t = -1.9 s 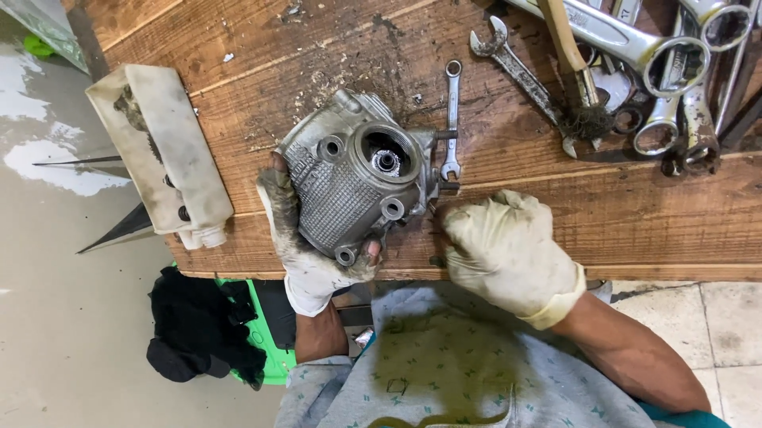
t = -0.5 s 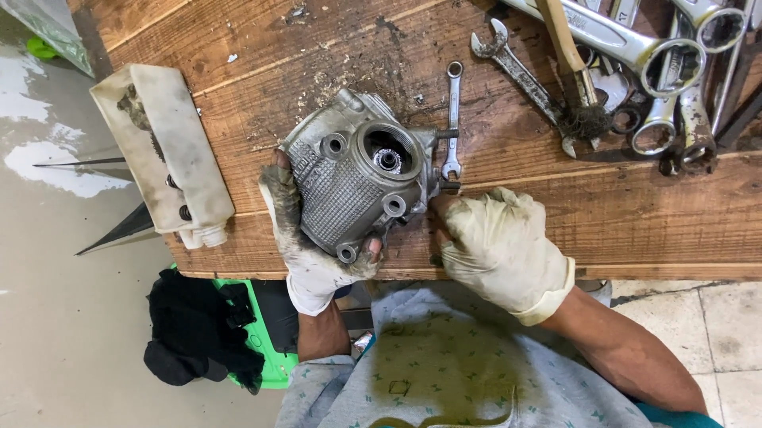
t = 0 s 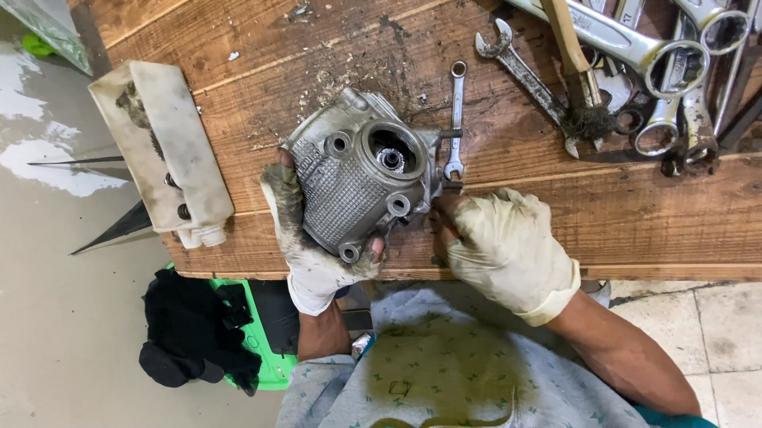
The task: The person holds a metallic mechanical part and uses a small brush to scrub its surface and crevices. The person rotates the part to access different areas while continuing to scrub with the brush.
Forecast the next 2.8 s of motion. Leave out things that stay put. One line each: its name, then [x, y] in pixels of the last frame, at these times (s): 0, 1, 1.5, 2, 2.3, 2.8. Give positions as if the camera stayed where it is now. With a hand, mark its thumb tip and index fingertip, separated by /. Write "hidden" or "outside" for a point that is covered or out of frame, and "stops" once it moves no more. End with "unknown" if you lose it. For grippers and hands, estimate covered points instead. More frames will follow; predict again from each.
gray metal cylinder head: [360, 174] [357, 180] [351, 198] [369, 182] [367, 174] [368, 174]
thin metal cleaning pick: [432, 206] [460, 226] [461, 206] [447, 213] [440, 207] [439, 204]
left hand: [278, 178]/[328, 148] [297, 216]/[300, 155] [381, 197]/[387, 193] [278, 179]/[349, 166] [279, 169]/[359, 151] [274, 174]/[360, 152]
right hand: [445, 217]/[442, 201] [475, 245]/[472, 235] [484, 223]/[481, 217] [454, 220]/[466, 218] [452, 213]/[458, 210] [447, 211]/[454, 215]

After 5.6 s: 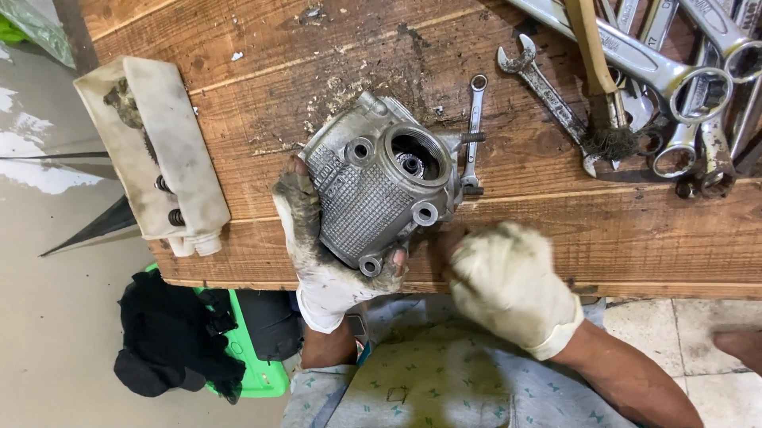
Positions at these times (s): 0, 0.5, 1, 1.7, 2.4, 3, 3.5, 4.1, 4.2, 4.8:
left hand: [320, 205]/[353, 170] [283, 185]/[355, 163] [279, 182]/[370, 154] [278, 174]/[384, 155] [278, 179]/[369, 154] [280, 177]/[372, 151] [278, 182]/[363, 150] [279, 179]/[361, 153] [279, 180]/[369, 156] [278, 183]/[359, 157]
right hand: [465, 256]/[479, 260] [474, 250]/[478, 242] [466, 226]/[473, 236] [461, 214]/[485, 234] [463, 214]/[472, 224] [464, 214]/[469, 218] [462, 216]/[471, 223] [459, 215]/[480, 234] [457, 216]/[474, 229] [453, 216]/[471, 228]

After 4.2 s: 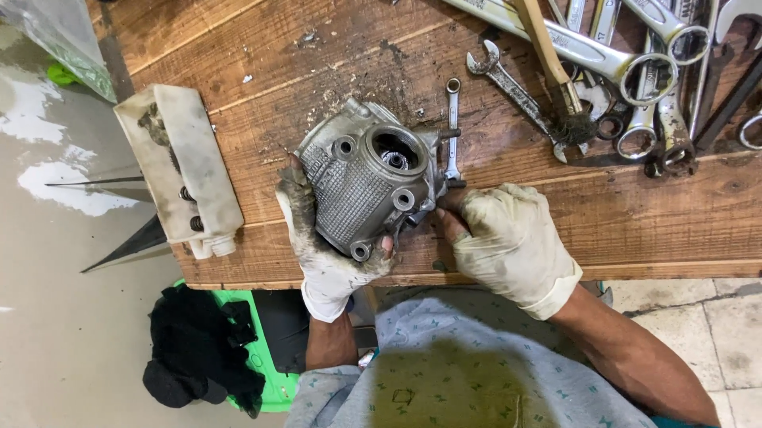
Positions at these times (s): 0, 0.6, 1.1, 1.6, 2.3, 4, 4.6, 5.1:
thin metal cleaning pick: [435, 206] [435, 207] [437, 208] [435, 207] [434, 205] [443, 215] [419, 238] [444, 221]
left hand: [283, 183]/[363, 159] [282, 186]/[354, 161] [287, 187]/[350, 158] [282, 185]/[346, 159] [283, 185]/[352, 156] [314, 199]/[356, 178] [276, 162]/[361, 146] [277, 165]/[345, 145]
right hand: [442, 209]/[458, 220] [439, 209]/[456, 220] [448, 211]/[446, 216] [436, 208]/[448, 216] [440, 208]/[449, 214] [450, 221]/[464, 228] [433, 251]/[435, 247] [460, 224]/[463, 224]

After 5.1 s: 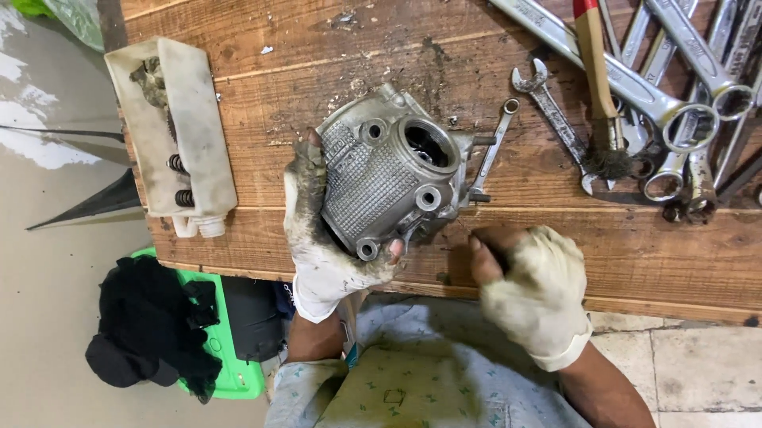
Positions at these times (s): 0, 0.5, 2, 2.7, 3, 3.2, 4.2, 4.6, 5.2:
gray metal cylinder head: [391, 170] [389, 177] [387, 177] [386, 179] [386, 179] [385, 178] [385, 183] [397, 170] [375, 159]
thin metal cleaning pick: [464, 234] [456, 220] [458, 213] [455, 217] [456, 217] [458, 223] [469, 243] [470, 233] [476, 240]
left hand: [301, 151]/[373, 141] [307, 165]/[382, 157] [300, 170]/[362, 155] [304, 170]/[379, 151] [300, 169]/[374, 151] [300, 174]/[374, 159] [257, 219]/[326, 155] [390, 273]/[301, 158] [359, 212]/[283, 114]
right hand: [481, 240]/[484, 240] [466, 230]/[465, 241] [468, 216]/[469, 232] [463, 221]/[475, 241] [464, 224]/[463, 219] [472, 231]/[474, 234] [491, 253]/[497, 252] [490, 248]/[496, 238] [484, 247]/[492, 243]

